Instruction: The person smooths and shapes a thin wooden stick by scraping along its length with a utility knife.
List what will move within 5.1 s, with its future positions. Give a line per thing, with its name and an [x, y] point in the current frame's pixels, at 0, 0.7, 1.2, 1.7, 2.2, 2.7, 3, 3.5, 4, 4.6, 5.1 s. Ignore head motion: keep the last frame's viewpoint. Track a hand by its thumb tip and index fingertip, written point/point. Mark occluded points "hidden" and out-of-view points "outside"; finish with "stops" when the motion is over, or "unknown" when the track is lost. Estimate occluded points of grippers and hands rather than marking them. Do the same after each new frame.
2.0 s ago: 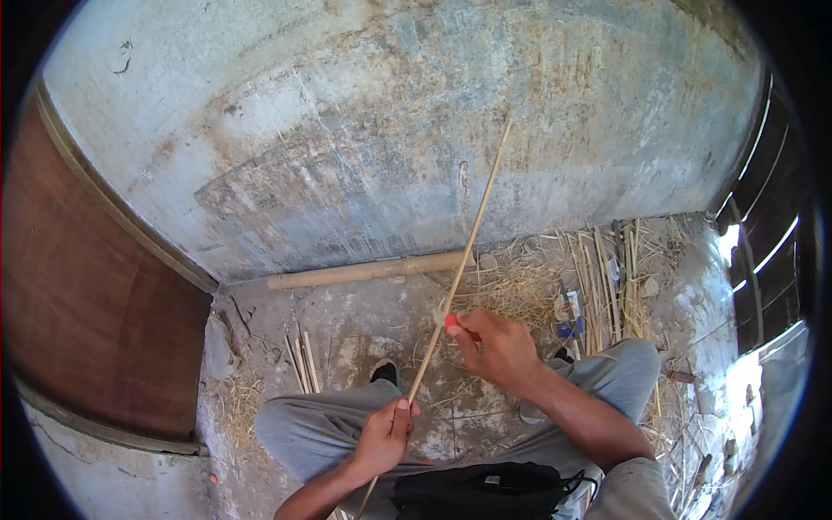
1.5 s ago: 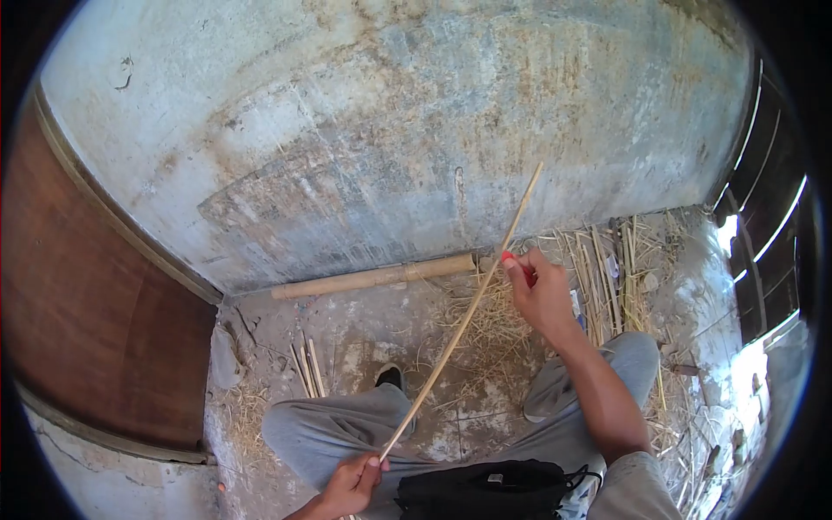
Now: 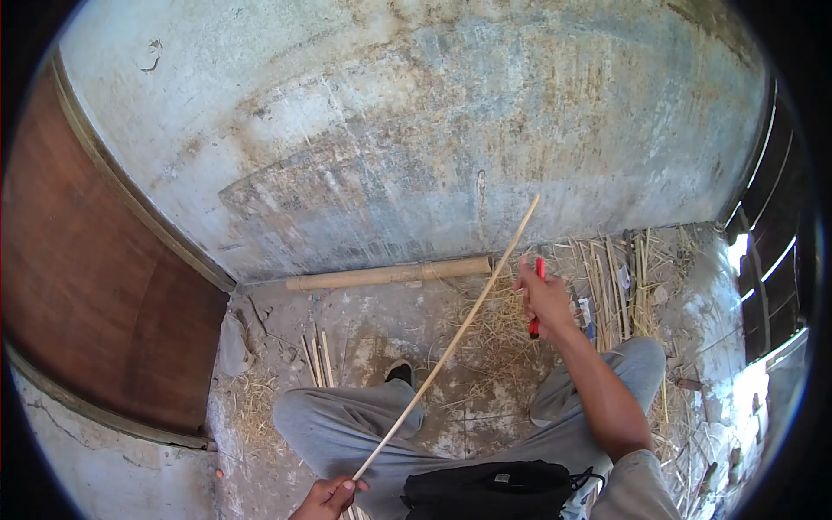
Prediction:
thin flat bamboo stick: [432, 377] [439, 317] [450, 305] [429, 318] [430, 313] [426, 291] [427, 293] [422, 281] [430, 294] [444, 298] [453, 294]
red and black utility knife: [537, 296] [542, 286] [534, 302] [526, 305] [530, 300] [559, 283] [563, 281] [574, 276] [577, 276] [593, 266] [610, 258]
left hand: [353, 482]/[365, 488] [373, 362]/[367, 346] [464, 324]/[463, 301] [440, 324]/[441, 320] [431, 323]/[426, 304] [410, 325]/[401, 296] [381, 317]/[370, 285] [340, 320]/[325, 289] [344, 326]/[327, 316] [346, 351]/[319, 347] [343, 348]/[323, 333]
right hand: [520, 264]/[518, 285] [529, 255]/[528, 271] [524, 271]/[522, 283] [518, 274]/[515, 288] [523, 266]/[520, 284] [563, 244]/[555, 261] [569, 244]/[561, 259] [584, 238]/[575, 252] [587, 234]/[580, 247] [604, 226]/[597, 239] [629, 222]/[621, 232]

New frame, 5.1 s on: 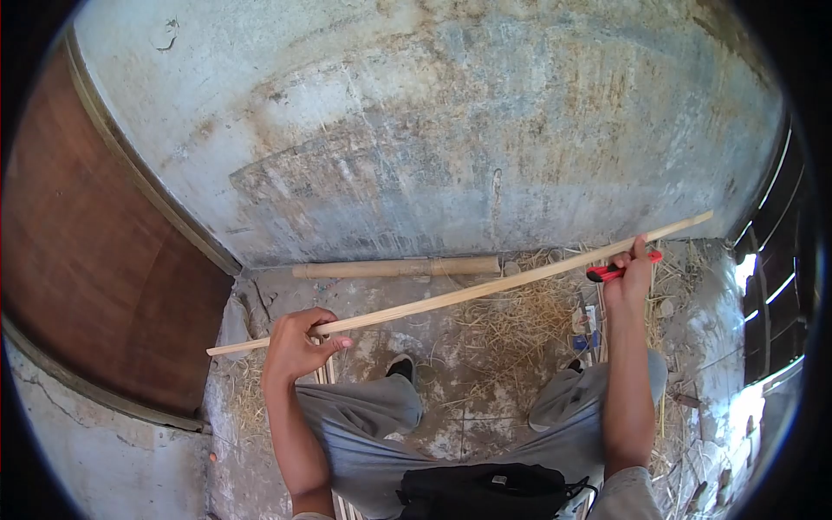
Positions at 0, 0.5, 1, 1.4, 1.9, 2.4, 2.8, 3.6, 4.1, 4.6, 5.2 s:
thin flat bamboo stick: [465, 294] [480, 285] [471, 282] [458, 291] [421, 321] [449, 213] [678, 235] [452, 332] [474, 325] [455, 329] [470, 332]
red and black utility knife: [624, 268] [644, 272] [643, 275] [656, 278] [494, 328] [536, 280] [706, 260] [520, 321] [504, 331] [476, 327] [515, 288]
left hand: [349, 341]/[329, 325] [338, 319]/[324, 307] [333, 310]/[319, 302] [333, 310]/[323, 307] [360, 315]/[353, 313] [363, 304]/[342, 278] [360, 307]/[345, 287] [373, 392]/[367, 373] [462, 342]/[469, 348] [449, 344]/[455, 351] [449, 361]/[457, 370]
right hand: [646, 233]/[637, 242] [667, 245]/[659, 248] [664, 245]/[656, 250] [664, 245]/[663, 246] [481, 333]/[484, 314] [535, 277]/[530, 266] [714, 225]/[704, 217] [512, 287]/[507, 302] [484, 308]/[481, 314] [480, 332]/[481, 314] [509, 291]/[516, 286]

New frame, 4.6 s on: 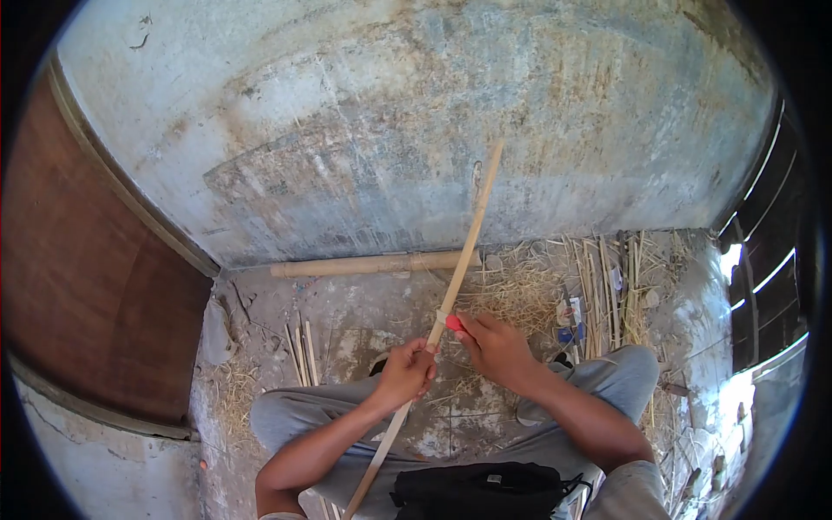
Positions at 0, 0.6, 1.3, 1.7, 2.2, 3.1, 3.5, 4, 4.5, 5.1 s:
thin flat bamboo stick: [438, 330] [454, 333] [455, 354] [415, 263] hidden [479, 283] [480, 330] [465, 337] [457, 330] [454, 340]
red and black utility knife: [460, 328] [500, 286] [541, 301] [560, 291] [556, 300] [519, 312] [510, 328] [490, 335] [480, 318] [464, 344]
left hand: [432, 346]/[439, 353] [433, 364]/[442, 373] [314, 483]/[278, 463] [261, 495]/[257, 491] [91, 432]/[94, 431] [304, 467]/[307, 466] [321, 498]/[318, 494] [283, 482]/[264, 458] [445, 353]/[457, 363] [436, 368]/[445, 376]
right hand: [464, 334]/[465, 314] [494, 290]/[501, 285] [529, 273]/[518, 282] [567, 256]/[546, 257] [552, 266]/[540, 276] [510, 285]/[498, 278] [499, 299]/[486, 308] [466, 331]/[463, 346] [475, 327]/[478, 326] [468, 351]/[470, 340]

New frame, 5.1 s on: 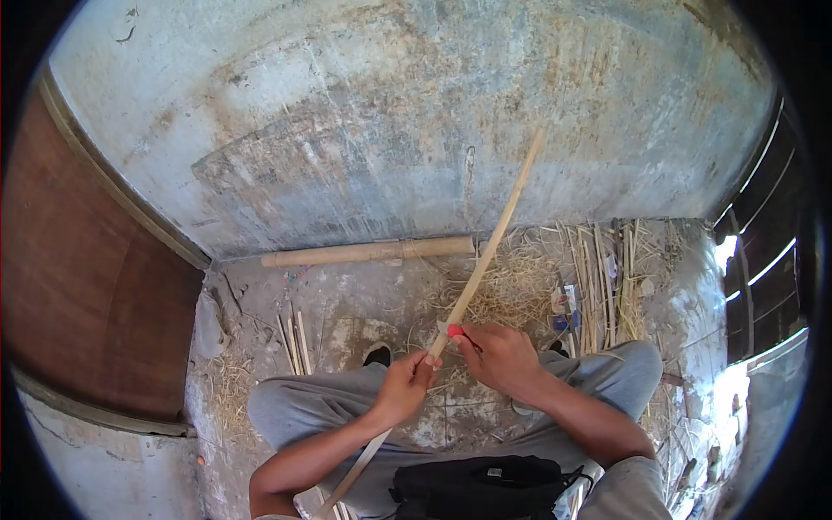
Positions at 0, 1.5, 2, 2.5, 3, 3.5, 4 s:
red and black utility knife: [459, 334] [462, 326] [456, 320] [470, 305] [519, 260] [529, 243] [535, 233]
left hand: [431, 359]/[440, 367] [432, 361]/[437, 355] [427, 358]/[429, 360] [428, 366]/[430, 368] [432, 380]/[433, 377] [425, 376]/[426, 377] [424, 374]/[422, 376]
right hand: [463, 341]/[465, 330] [463, 335]/[466, 320] [455, 331]/[463, 315] [470, 312]/[476, 299] [519, 261]/[523, 255] [528, 245]/[533, 241] [537, 235]/[544, 237]

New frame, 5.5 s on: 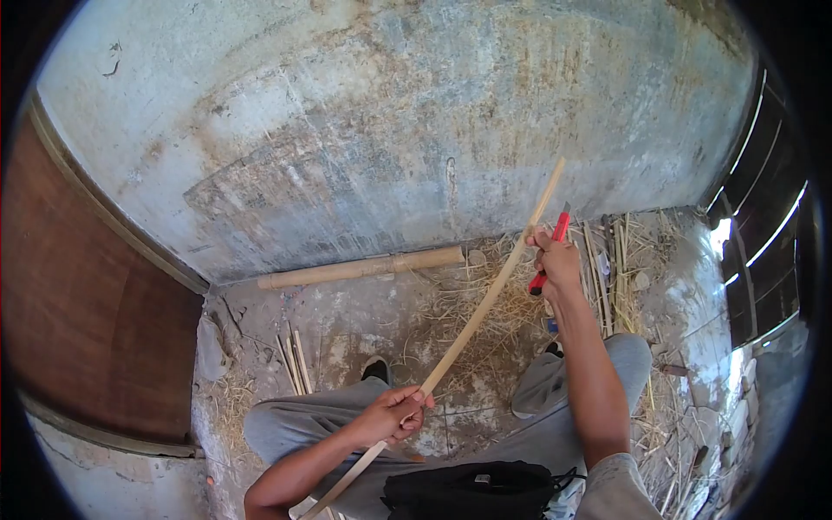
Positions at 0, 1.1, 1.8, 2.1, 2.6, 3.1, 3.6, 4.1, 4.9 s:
thin flat bamboo stick: [460, 343] [411, 336] [411, 335] [423, 345] [419, 335] [420, 338] [411, 335] [440, 337] [431, 336]
red and black utility knife: [551, 251] [442, 330] [430, 343] [456, 303] [437, 332] [448, 312] [425, 348] [481, 277] [467, 289]
left hand: [419, 392]/[430, 405] [399, 359]/[413, 370] [398, 365]/[405, 377] [404, 376]/[408, 389] [402, 371]/[407, 382] [404, 380]/[408, 392] [400, 377]/[405, 386] [413, 393]/[417, 406] [410, 387]/[415, 399]
right hand: [540, 227]/[533, 234] [439, 335]/[440, 323] [427, 351]/[437, 337] [453, 309]/[460, 302] [433, 340]/[445, 332] [452, 312]/[457, 303] [425, 355]/[431, 345] [472, 284]/[480, 281] [463, 295]/[470, 291]

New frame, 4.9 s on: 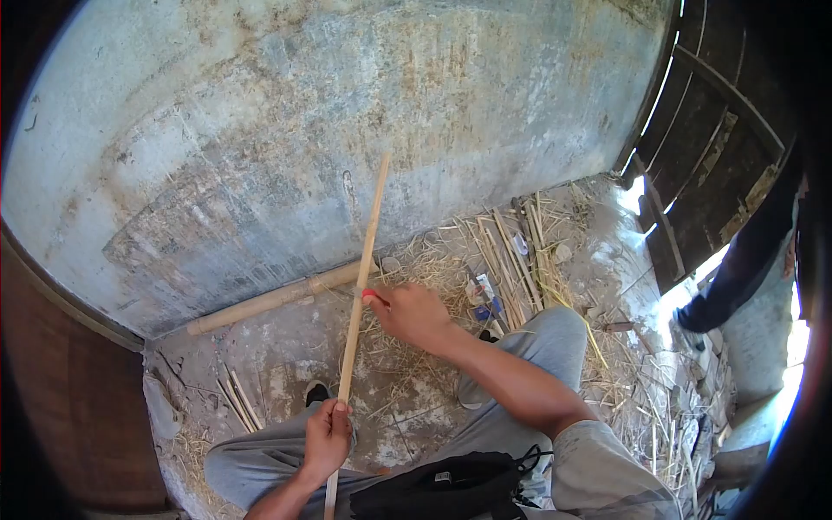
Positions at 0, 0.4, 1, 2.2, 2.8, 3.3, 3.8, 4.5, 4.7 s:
thin flat bamboo stick: [350, 351] [333, 341] [338, 349] [334, 394] [343, 386] [314, 335] [343, 339] [348, 354] [347, 357]
red and black utility knife: [373, 298] [348, 333] [356, 315] [408, 252] [378, 303] [369, 305] [369, 329] [364, 330] [363, 332]
left hand: [342, 404]/[350, 414] [330, 397]/[341, 407] [336, 406]/[344, 414] [331, 496]/[330, 492] [335, 476]/[343, 477] [320, 377]/[331, 382] [345, 391]/[349, 402] [352, 402]/[353, 409] [352, 401]/[354, 407]
right hand: [369, 304]/[377, 299] [349, 342]/[356, 332] [359, 317]/[366, 308] [401, 251]/[408, 255] [358, 312]/[370, 317] [352, 306]/[369, 314] [353, 337]/[360, 334] [343, 340]/[352, 351] [347, 340]/[357, 348]

